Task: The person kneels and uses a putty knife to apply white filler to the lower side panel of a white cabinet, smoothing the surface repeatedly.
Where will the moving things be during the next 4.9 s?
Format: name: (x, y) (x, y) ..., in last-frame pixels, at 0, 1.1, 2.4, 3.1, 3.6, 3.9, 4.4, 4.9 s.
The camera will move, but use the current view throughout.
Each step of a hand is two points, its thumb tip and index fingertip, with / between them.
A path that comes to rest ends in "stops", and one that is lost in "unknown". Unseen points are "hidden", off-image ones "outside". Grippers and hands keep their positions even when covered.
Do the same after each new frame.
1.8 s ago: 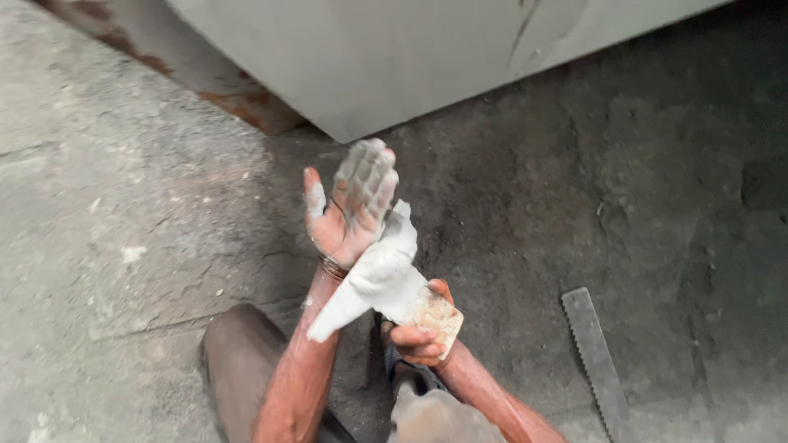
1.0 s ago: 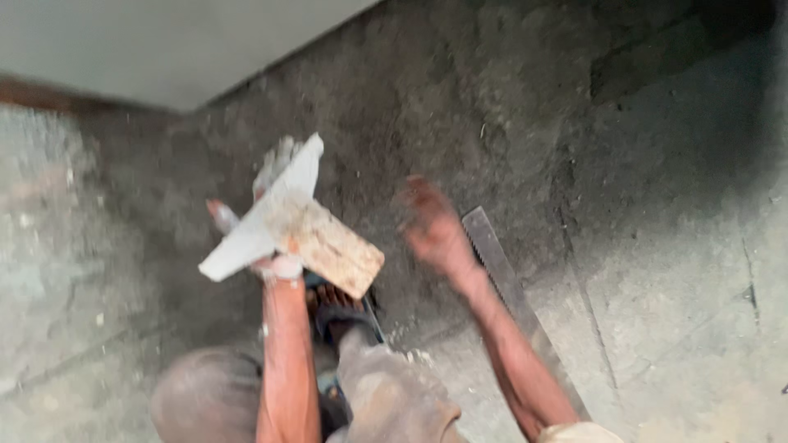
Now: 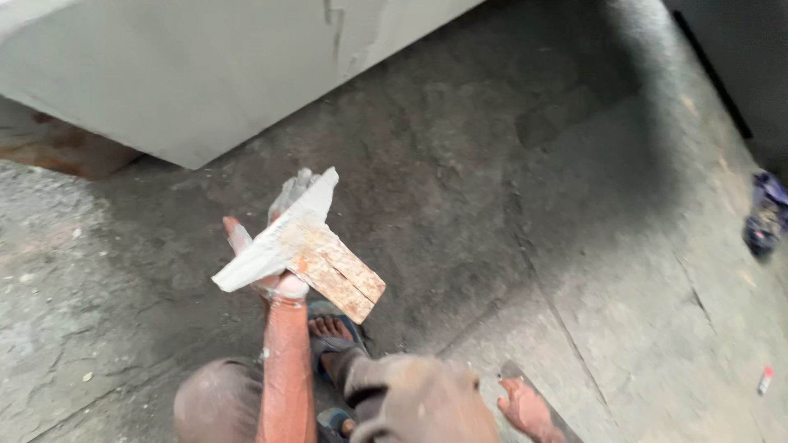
wide putty knife with wooden handle: (305, 249) (419, 209) (446, 170) outside outside outside (370, 9) (379, 175)
left hand: (212, 216)/(285, 173) (369, 175)/(420, 174) (326, 110)/(366, 101) (303, 162)/(333, 157) (295, 198)/(321, 191) (293, 207)/(313, 211) (292, 158)/(317, 145) (256, 75)/(324, 66)
right hand: (495, 393)/(496, 374) (512, 228)/(508, 207) (462, 208)/(444, 167) (407, 58)/outside outside outside (356, 55)/(374, 3) (407, 184)/(373, 166)

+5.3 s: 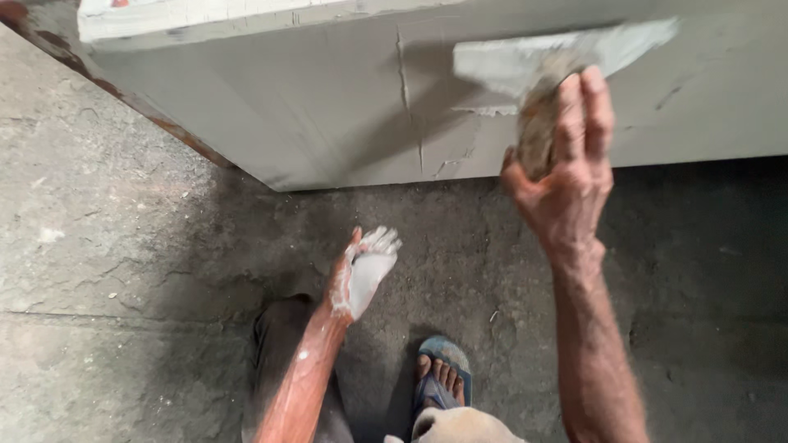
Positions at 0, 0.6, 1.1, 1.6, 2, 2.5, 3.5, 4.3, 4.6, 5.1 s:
wide putty knife with wooden handle: (554, 86) (475, 164) (431, 243) (425, 278) (498, 216) (458, 164) (445, 273) (450, 291) (496, 281) (667, 51)
left hand: (353, 234)/(384, 232) (329, 248)/(359, 247) (387, 195)/(424, 192) (383, 177)/(442, 192) (339, 218)/(377, 219) (308, 241)/(344, 239) (357, 203)/(410, 185) (381, 174)/(434, 168) (403, 195)/(458, 215) (376, 249)/(411, 251)
right hand: (519, 150)/(572, 93) (446, 174)/(489, 166) (429, 292)/(436, 241) (441, 315)/(432, 269) (488, 236)/(500, 206) (436, 168)/(476, 171) (456, 316)/(455, 263) (491, 300)/(448, 299) (541, 297)/(494, 286) (608, 111)/(669, 51)

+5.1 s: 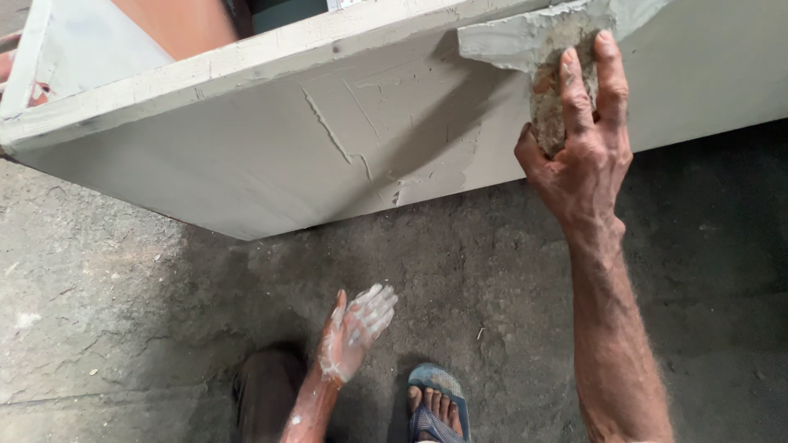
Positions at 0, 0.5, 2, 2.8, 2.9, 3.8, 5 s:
wide putty knife with wooden handle: (569, 64) (546, 66) (392, 289) (395, 143) (388, 125) (394, 158) (406, 204)
left hand: (340, 293)/(380, 288) (340, 318)/(378, 315) (356, 239)/(392, 233) (270, 319)/(312, 293) (267, 326)/(308, 301) (274, 330)/(316, 307) (237, 292)/(287, 260)
right hand: (532, 127)/(568, 66) (508, 131)/(544, 69) (405, 341)/(401, 289) (379, 200)/(393, 142) (375, 189)/(382, 137) (388, 200)/(380, 151) (397, 264)/(415, 209)

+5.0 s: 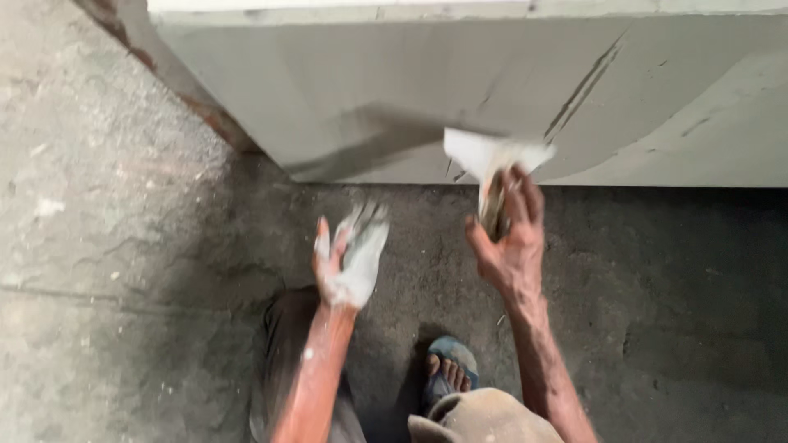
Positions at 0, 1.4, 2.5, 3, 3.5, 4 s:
wide putty knife with wooden handle: (496, 172) (503, 249) (491, 212) (482, 199) (486, 192) (484, 269)
left hand: (318, 222)/(363, 203) (382, 224)/(396, 217) (325, 246)/(364, 232) (317, 258)/(353, 245) (313, 261)/(350, 247) (366, 240)/(408, 241)
right hand: (471, 226)/(504, 178) (492, 290)/(505, 242) (513, 217)/(498, 215) (502, 203)/(485, 198) (503, 179)/(482, 176) (513, 292)/(477, 278)

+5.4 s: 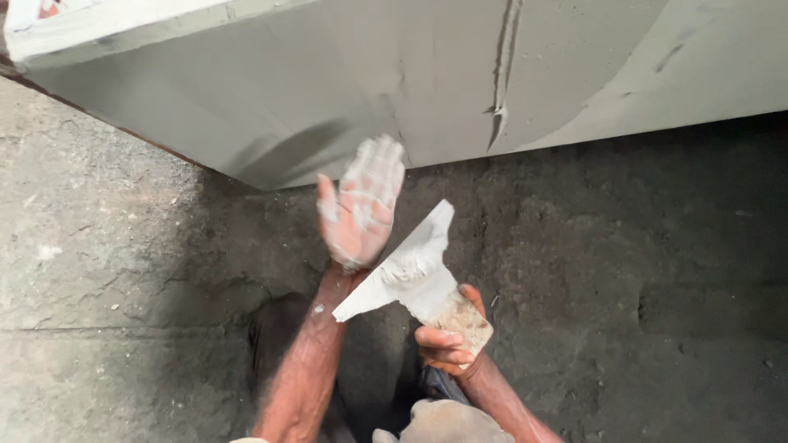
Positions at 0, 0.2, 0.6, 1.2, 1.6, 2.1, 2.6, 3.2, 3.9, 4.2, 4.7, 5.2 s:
wide putty knife with wooden handle: (426, 289) (444, 298) (459, 230) (489, 262) (680, 96) (686, 7) (639, 64) (553, 219) (697, 47) (659, 48) (534, 157) (467, 177)
left hand: (336, 187)/(393, 168) (368, 179)/(427, 180) (395, 193)/(450, 191) (449, 165)/(486, 179) (410, 202)/(443, 207) (386, 251)/(415, 256) (398, 249)/(428, 256) (465, 180)/(486, 178) (422, 230)/(440, 229) (412, 265)/(427, 267) (370, 281)/(388, 278) (382, 235)/(400, 229)
right hand: (465, 287)/(422, 289) (485, 289)/(441, 288) (469, 282)/(471, 227) (496, 294)/(498, 243) (631, 171)/(709, 95) (629, 79)/outside (584, 106)/(652, 56) (557, 243)/(552, 208) (638, 117)/(730, 36) (609, 111)/(668, 52) (499, 166)/(551, 161) (451, 205)/(477, 182)

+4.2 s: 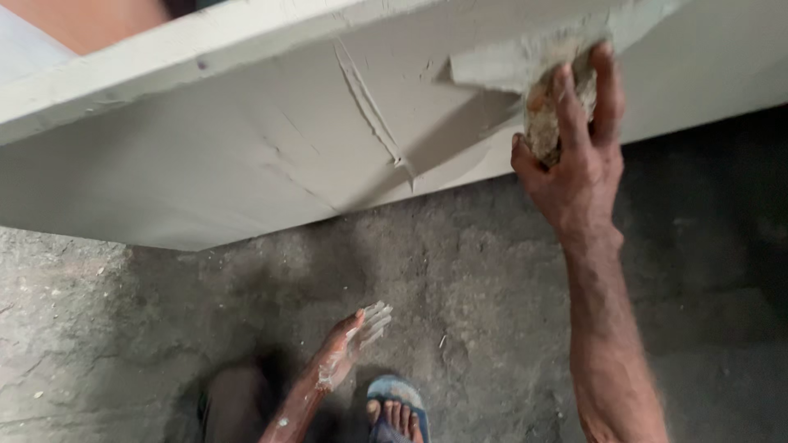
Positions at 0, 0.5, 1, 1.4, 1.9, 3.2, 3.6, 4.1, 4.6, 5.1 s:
wide putty knife with wooden handle: (557, 84) (471, 187) (407, 213) (391, 311) (450, 297) (314, 150) (339, 322) (481, 250) (404, 96) (407, 90)
left hand: (356, 315)/(379, 310) (312, 339)/(338, 328) (318, 289)/(343, 276) (351, 242)/(394, 231) (290, 275)/(344, 255) (233, 359)/(285, 332) (200, 316)/(259, 278) (252, 318)/(309, 290) (240, 348)/(293, 319) (243, 355)/(294, 328)
right hand: (524, 145)/(561, 91) (437, 200)/(489, 190) (392, 245)/(419, 216) (396, 366)/(396, 309) (463, 334)/(440, 295) (387, 189)/(330, 174) (379, 351)/(336, 331) (471, 282)/(489, 226) (390, 159)/(403, 102) (396, 153)/(404, 101)

